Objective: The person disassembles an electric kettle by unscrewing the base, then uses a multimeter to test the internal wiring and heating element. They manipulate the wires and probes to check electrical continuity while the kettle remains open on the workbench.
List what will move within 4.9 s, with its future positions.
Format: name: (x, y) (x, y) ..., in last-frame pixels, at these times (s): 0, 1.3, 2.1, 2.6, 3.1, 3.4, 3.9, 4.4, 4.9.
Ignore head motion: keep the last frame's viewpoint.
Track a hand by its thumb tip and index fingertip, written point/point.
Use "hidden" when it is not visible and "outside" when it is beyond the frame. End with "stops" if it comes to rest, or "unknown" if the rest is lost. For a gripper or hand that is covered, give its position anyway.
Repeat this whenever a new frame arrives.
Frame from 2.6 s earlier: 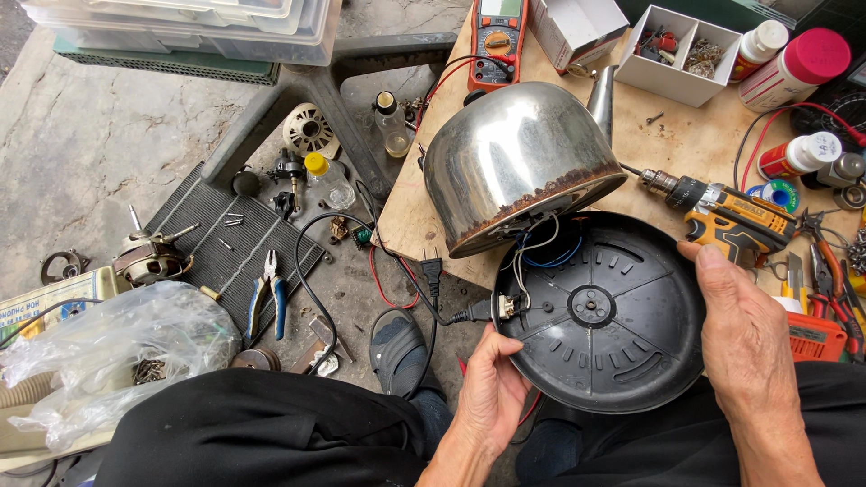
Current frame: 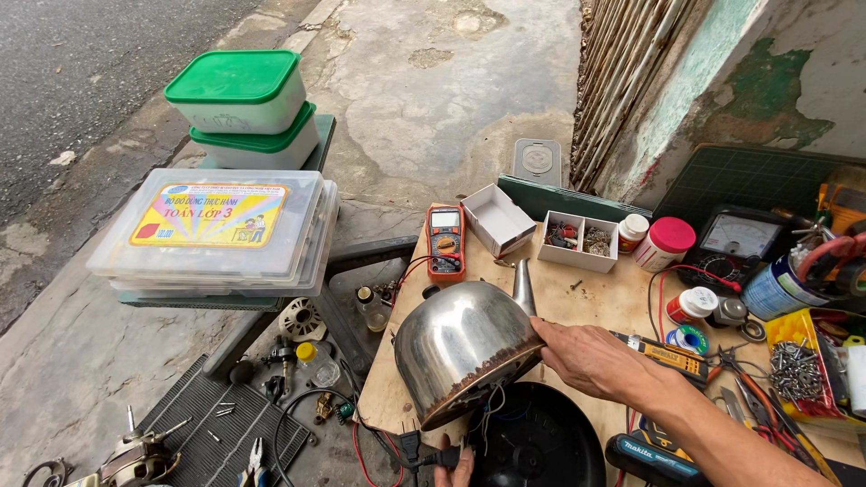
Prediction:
stainless steel kettle body: (467, 349) (463, 306) (461, 307) (462, 307) (463, 317) (468, 329) (469, 337) (476, 334) (505, 387)
black plastic kettle base cover: (530, 444) (519, 433) (521, 432) (521, 433) (525, 450) (530, 462) (527, 466) (509, 474) outside
left hand: (465, 449)/(446, 440) (417, 399)/(438, 403) (413, 411)/(431, 407) (415, 411)/(421, 414) (423, 429)/(426, 444) (429, 437)/(440, 427) (438, 437)/(431, 429) (408, 437)/(408, 431) (422, 388)/(401, 412)
right hand: (546, 349)/(546, 346) (541, 299)/(527, 271) (538, 300)/(526, 275) (537, 301)/(523, 276) (544, 320)/(523, 281) (545, 337)/(522, 289) (550, 344)/(529, 298) (552, 321)/(553, 315) (563, 331)/(570, 349)

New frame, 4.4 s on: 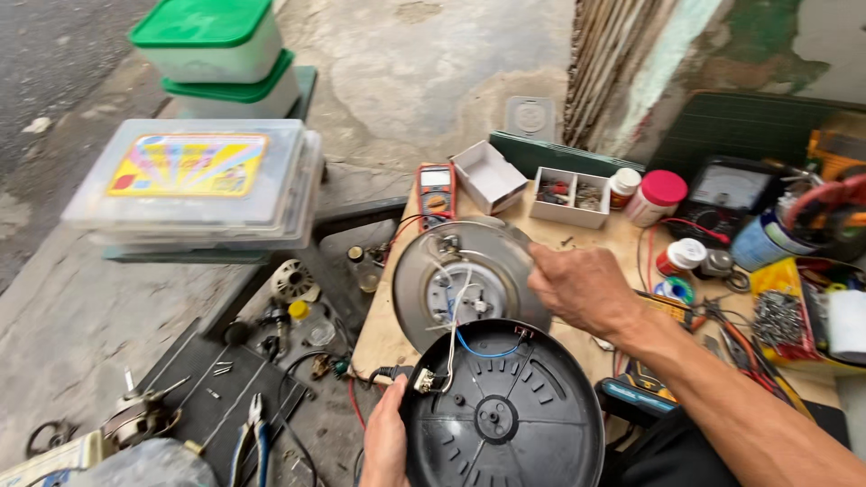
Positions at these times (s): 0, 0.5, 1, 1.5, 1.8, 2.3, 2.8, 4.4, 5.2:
stainless steel kettle body: (468, 284) (497, 334) (501, 335) (498, 332) (490, 335) stops
black plastic kettle base cover: (501, 417) (416, 431) (404, 441) (460, 470) (444, 450) (429, 468) stops
left hand: (403, 384)/(404, 379) (415, 331)/(395, 355) (436, 334)/(412, 354) (432, 388)/(408, 392) (420, 366)/(367, 392) (427, 301)/(437, 293) (482, 309)/(485, 258) (425, 347)/(430, 288) (434, 346)/(428, 289)
right hand: (543, 270)/(544, 265) (553, 279)/(560, 296) (535, 257)/(524, 265) (506, 258)/(491, 254) (490, 265)/(479, 239) (768, 334)/(752, 358) (707, 432)/(716, 420) unknown

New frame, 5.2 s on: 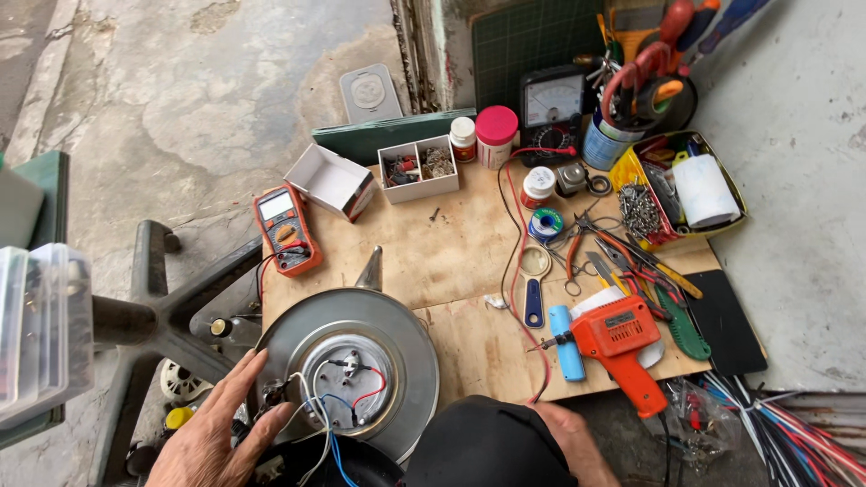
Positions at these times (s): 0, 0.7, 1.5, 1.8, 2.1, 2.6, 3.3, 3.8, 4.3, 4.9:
red multimeter probe: hidden (438, 248) (291, 336) (302, 315) (253, 317) (274, 357) (287, 364) (286, 366) (255, 357) (151, 394)
black multimeter probe: hidden (422, 283) (324, 376) (314, 368) (369, 342) (403, 314) (406, 325) (405, 328) (408, 310) (329, 379)
left hand: (286, 412)/(263, 350) (441, 346)/(452, 378) (273, 398)/(302, 356) (288, 377)/(282, 381) (265, 353)/(286, 350) (312, 371)/(315, 350) (319, 375)/(320, 361) (315, 377)/(315, 366) (289, 379)/(293, 366) (197, 409)/(206, 405)
right hand: (521, 418)/(505, 408) (521, 198)/(475, 174) (318, 306)/(320, 334) (298, 350)/(299, 345) (363, 338)/(360, 324) (359, 350)/(349, 335) (364, 354)/(356, 348) (364, 355)/(355, 349) (369, 345)/(366, 333) (285, 392)/(288, 375)

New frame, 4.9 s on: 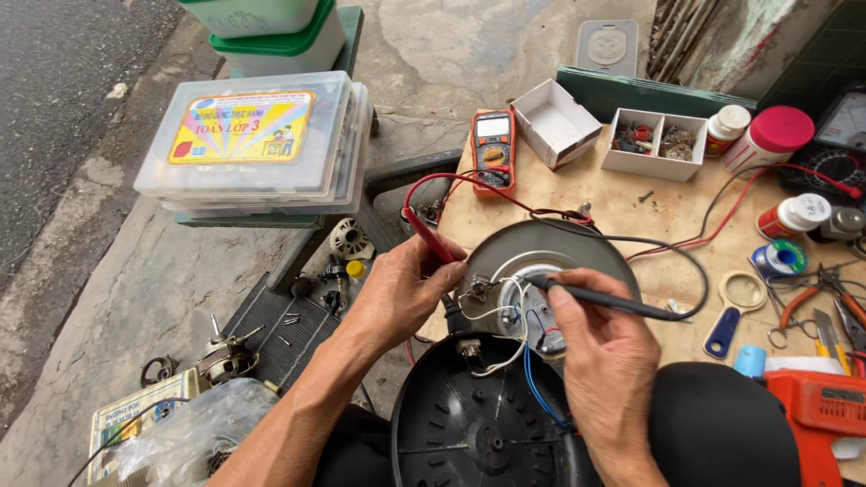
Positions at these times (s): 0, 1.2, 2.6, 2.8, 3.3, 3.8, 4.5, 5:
red multimeter probe: (430, 239) (449, 263) (440, 267) (440, 269) (440, 269) (441, 266) (441, 267) (456, 252)
black multimeter probe: (606, 299) (553, 303) (547, 305) (535, 310) (532, 309) (528, 309) (526, 308) (595, 304)
left hand: (460, 269)/(464, 269) (471, 286)/(472, 284) (457, 289)/(460, 288) (458, 289)/(459, 287) (458, 289)/(461, 287) (455, 289)/(462, 286) (456, 290)/(462, 287) (468, 282)/(472, 264)
right hand: (556, 291)/(560, 278) (516, 300)/(513, 292) (509, 302)/(506, 293) (498, 305)/(494, 294) (495, 305)/(491, 293) (493, 304)/(489, 292) (492, 304)/(488, 292) (558, 291)/(541, 297)

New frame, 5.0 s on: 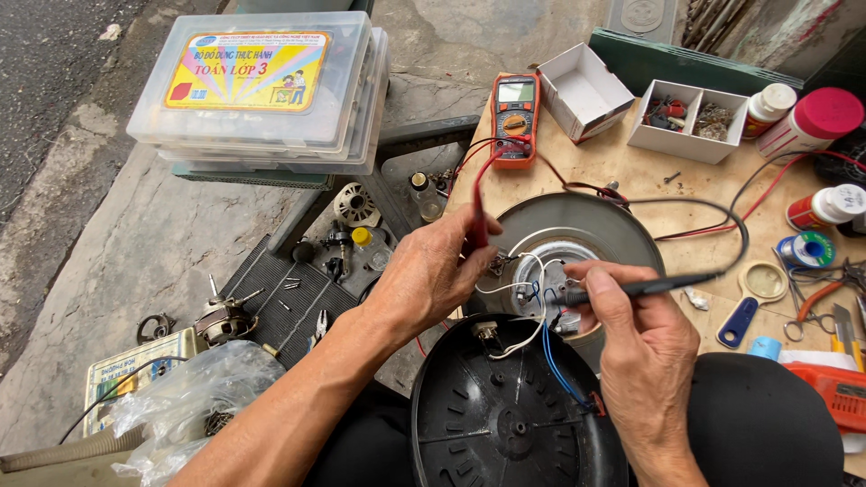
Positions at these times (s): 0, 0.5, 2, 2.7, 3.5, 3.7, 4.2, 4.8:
red multimeter probe: (479, 223) (624, 244) (480, 317) (488, 302) (497, 303) (507, 297) stops
black multimeter probe: (636, 288) (713, 217) (603, 389) (584, 392) (645, 399) (655, 397) stops
left hand: (490, 256)/(496, 238) (537, 293)/(523, 233) (483, 351)/(480, 340) (489, 337)/(488, 322) (501, 340)/(501, 325) (513, 335)/(515, 318) (521, 328)/(521, 314) (520, 331)/(519, 316)
right hand: (595, 272)/(574, 277) (661, 211)/(652, 222) (556, 369)/(562, 363) (543, 372)/(545, 369) (599, 372)/(606, 366) (609, 366)/(617, 360) (606, 368)/(610, 359) (613, 367)/(616, 357)

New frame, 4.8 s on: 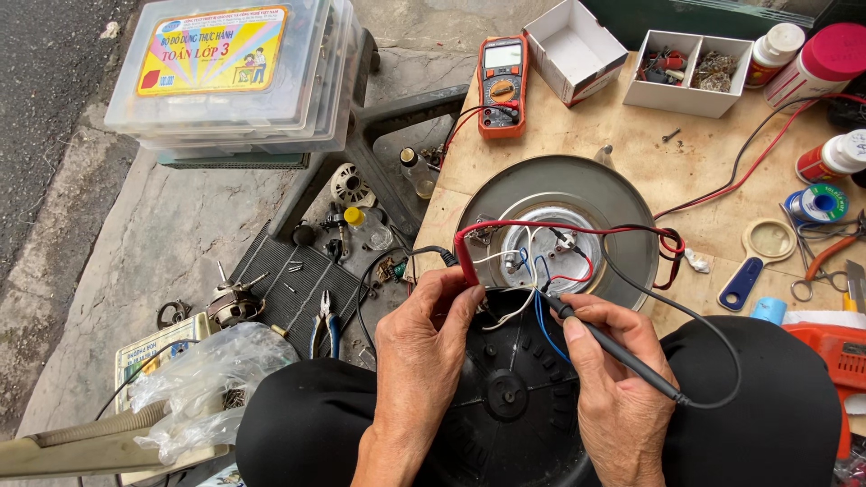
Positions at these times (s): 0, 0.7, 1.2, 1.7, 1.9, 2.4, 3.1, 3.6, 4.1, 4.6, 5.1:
red multimeter probe: (467, 262) (590, 336) (587, 302) (592, 297) (592, 296) (599, 302) (599, 306) outside (753, 280) (675, 297) (675, 297)
black multimeter probe: (617, 352) (650, 352) (659, 334) (662, 324) (667, 323) (676, 338) (677, 326) outside (667, 267) (672, 293) (672, 293)
left hand: (479, 292)/(479, 278) (552, 363)/(554, 333) (521, 322)/(515, 301) (527, 306)/(520, 307) (524, 306)/(516, 306) (528, 291)/(523, 273) (531, 282)/(526, 277) (525, 286)/(524, 282) (527, 289)/(524, 282) (526, 333)/(511, 306) (512, 314)/(510, 320)
right hand: (574, 324)/(578, 315) (594, 342)/(578, 343) (622, 302)/(616, 290) (616, 302)/(611, 291) (617, 302)/(615, 288) (630, 308)/(624, 295) (618, 313)/(612, 295) (858, 177)/(844, 179) (656, 278)/(659, 247) (704, 219)/(692, 222) (516, 284)/(521, 301)

